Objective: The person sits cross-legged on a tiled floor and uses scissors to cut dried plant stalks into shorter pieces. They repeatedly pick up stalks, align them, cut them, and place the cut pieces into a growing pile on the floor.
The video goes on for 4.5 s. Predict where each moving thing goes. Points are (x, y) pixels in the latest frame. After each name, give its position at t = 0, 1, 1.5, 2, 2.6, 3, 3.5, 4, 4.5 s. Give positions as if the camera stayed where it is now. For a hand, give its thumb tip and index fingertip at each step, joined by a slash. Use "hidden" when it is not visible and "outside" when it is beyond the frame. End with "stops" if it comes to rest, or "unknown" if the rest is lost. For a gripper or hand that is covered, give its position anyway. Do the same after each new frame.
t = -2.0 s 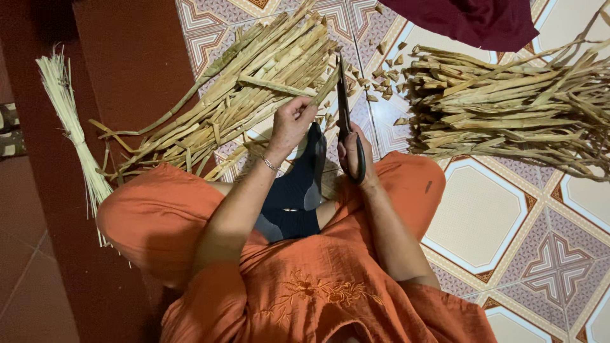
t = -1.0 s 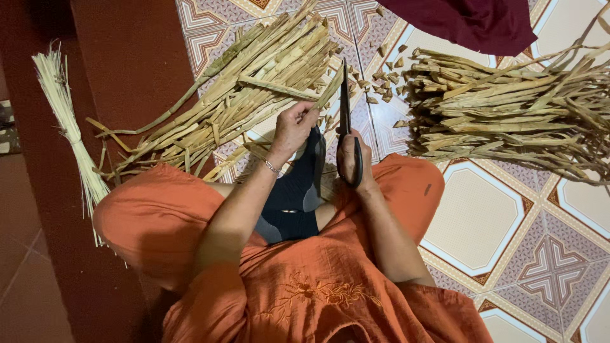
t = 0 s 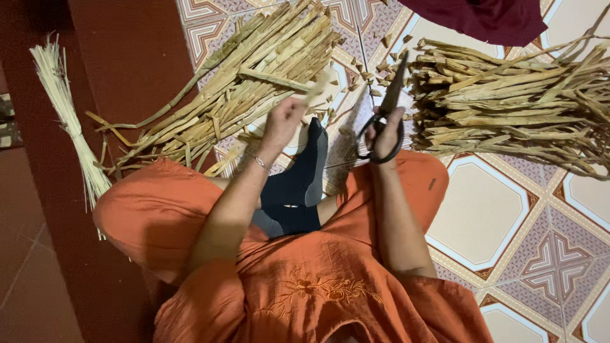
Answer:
black-handled scissors: (386, 110) (354, 117) (356, 116) (393, 115) (366, 115) (362, 113) (358, 118) (367, 114) (372, 112)
bunch of dried stalks: (303, 103) (302, 93) (309, 99) (309, 84) (309, 85) (311, 92) (317, 95) (312, 99) (298, 67)
left hand: (303, 105)/(303, 107) (323, 93)/(324, 94) (329, 104)/(329, 104) (323, 90)/(316, 79) (326, 94)/(323, 86) (328, 101)/(324, 97) (334, 100)/(329, 99) (330, 107)/(324, 110) (312, 68)/(306, 68)
right hand: (400, 108)/(370, 110) (366, 122)/(344, 116) (365, 121)/(344, 120) (406, 118)/(376, 116) (375, 119)/(356, 118) (367, 120)/(353, 125) (360, 123)/(349, 124) (373, 116)/(355, 121) (381, 115)/(358, 121)

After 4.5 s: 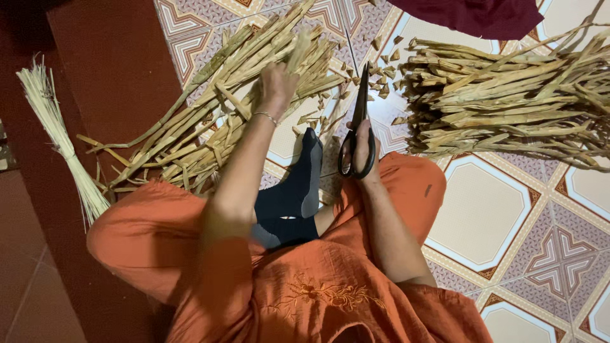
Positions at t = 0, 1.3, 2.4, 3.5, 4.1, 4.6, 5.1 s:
black-handled scissors: (359, 119) (368, 124) (363, 117) (339, 126) (345, 122) (341, 115) (338, 138)
bunch of dried stalks: (284, 78) (297, 99) (280, 91) (272, 102) (272, 100) (261, 91) (263, 97)
left hand: (298, 78)/(292, 78) (305, 105)/(298, 99) (292, 90)/(285, 83) (291, 112)/(289, 109) (291, 110)/(286, 105) (280, 99)/(278, 96) (286, 115)/(284, 103)
right hand: (367, 122)/(347, 128) (375, 125)/(355, 126) (363, 121)/(353, 131) (349, 135)/(337, 124) (347, 136)/(343, 129) (342, 128)/(355, 118) (334, 100)/(327, 81)

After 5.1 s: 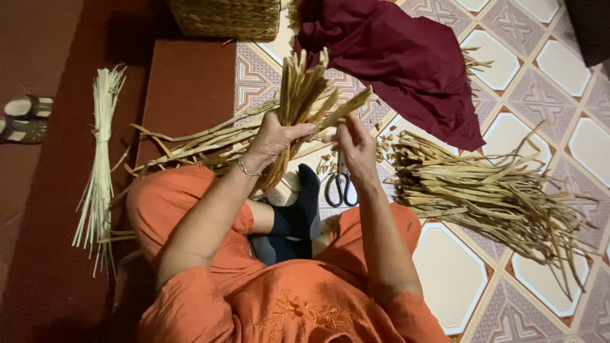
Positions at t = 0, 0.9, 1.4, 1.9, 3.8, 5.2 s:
bunch of dried stalks: (295, 114) (301, 76) (261, 59) (189, 77) (465, 180) (429, 172)
left hand: (311, 127)/(310, 121) (316, 95)/(311, 98) unknown
right hand: (343, 131)/(339, 120) (324, 67)/(320, 54) (251, 100)/(254, 77) (299, 118)/(304, 111) (494, 188)/(483, 183) (345, 178)/(354, 163)

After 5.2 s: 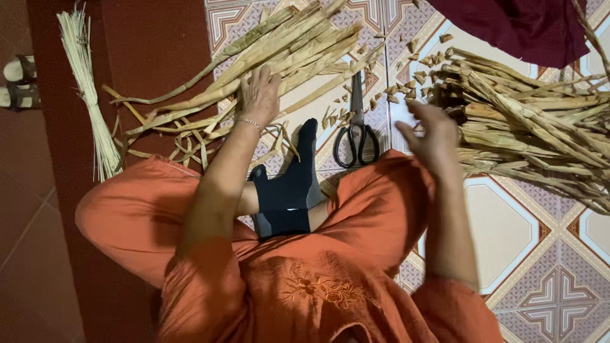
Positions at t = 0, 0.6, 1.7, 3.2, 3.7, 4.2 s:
black-handled scissors: (356, 119) (357, 116) (342, 114) stops
single dried stalk: (276, 74) (289, 83) (289, 99) (311, 121) (318, 126) (320, 114)
left hand: (275, 99)/(278, 78) (289, 91)/(293, 88) (270, 98)/(271, 95) (304, 129)/(307, 128) (320, 133)/(317, 116) (309, 118)/(311, 98)
right hand: (395, 128)/(408, 106) (357, 109)/(366, 103) (332, 116)/(328, 107) (321, 117)/(322, 116) (324, 126)/(322, 116) (330, 110)/(337, 108)

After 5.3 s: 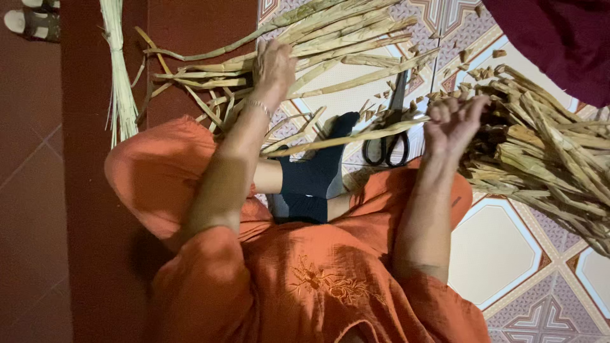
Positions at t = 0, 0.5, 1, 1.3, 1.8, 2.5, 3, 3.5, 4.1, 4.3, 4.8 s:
single dried stalk: (353, 139) (354, 151) (365, 148) (360, 156) (354, 160) (346, 164) (344, 160) (347, 152) (341, 149) (360, 131) (374, 127)
single dried stalk: (291, 55) (322, 54) (353, 93) (352, 90) (343, 96) (345, 98) (348, 107) (359, 116) (348, 91) (343, 71) (357, 112)
left hand: (298, 62)/(294, 63) (308, 57)/(311, 65) (315, 100)/(313, 95) (331, 90)/(330, 90) (324, 98)/(326, 77) (331, 111)/(329, 114) (329, 108)/(328, 112) (354, 131)/(361, 104) (339, 98)/(342, 97) (322, 87)/(321, 83) (317, 126)/(321, 117)
right hand: (483, 104)/(463, 106) (424, 71)/(416, 67) (446, 80)/(442, 79) (430, 85)/(422, 93) (377, 108)/(372, 87) (373, 115)/(371, 115) (366, 107)/(364, 109) (365, 119)/(369, 104) (374, 98)/(371, 92) (462, 88)/(455, 63) (460, 85)/(447, 83)

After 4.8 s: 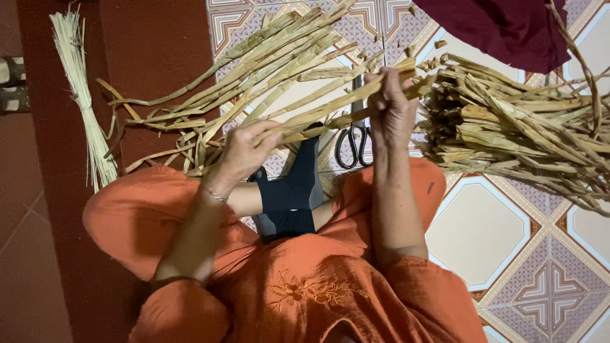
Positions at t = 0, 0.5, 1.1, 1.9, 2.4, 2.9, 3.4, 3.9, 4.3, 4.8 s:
black-handled scissors: (356, 122) (356, 122) (356, 122) (356, 122) (356, 122) (361, 117) (366, 117) (329, 128) (324, 128) (333, 133)
single dried stalk: (329, 127) (316, 136) (312, 141) (309, 108) (306, 113) (231, 92) (268, 96) (283, 100) stops
single dried stalk: (310, 116) (310, 111) (311, 116) (315, 122) (317, 122) (249, 113) (283, 112) (296, 118) stops
left hand: (278, 137)/(281, 128) (308, 120)/(307, 107) (313, 113)/(316, 106) (320, 120)/(315, 113) (326, 124)/(323, 113) (246, 83)/(241, 94) (287, 94)/(284, 94) (299, 100)/(298, 101) (305, 107)/(305, 107) (301, 105)/(302, 110)
right hand: (394, 72)/(384, 72) (347, 94)/(345, 80) (328, 108)/(323, 85) (354, 99)/(345, 93) (338, 109)/(337, 103) (360, 138)/(371, 125) (366, 121)/(367, 124) (323, 161)/(338, 123) (314, 162)/(334, 127) (329, 154)/(339, 135)

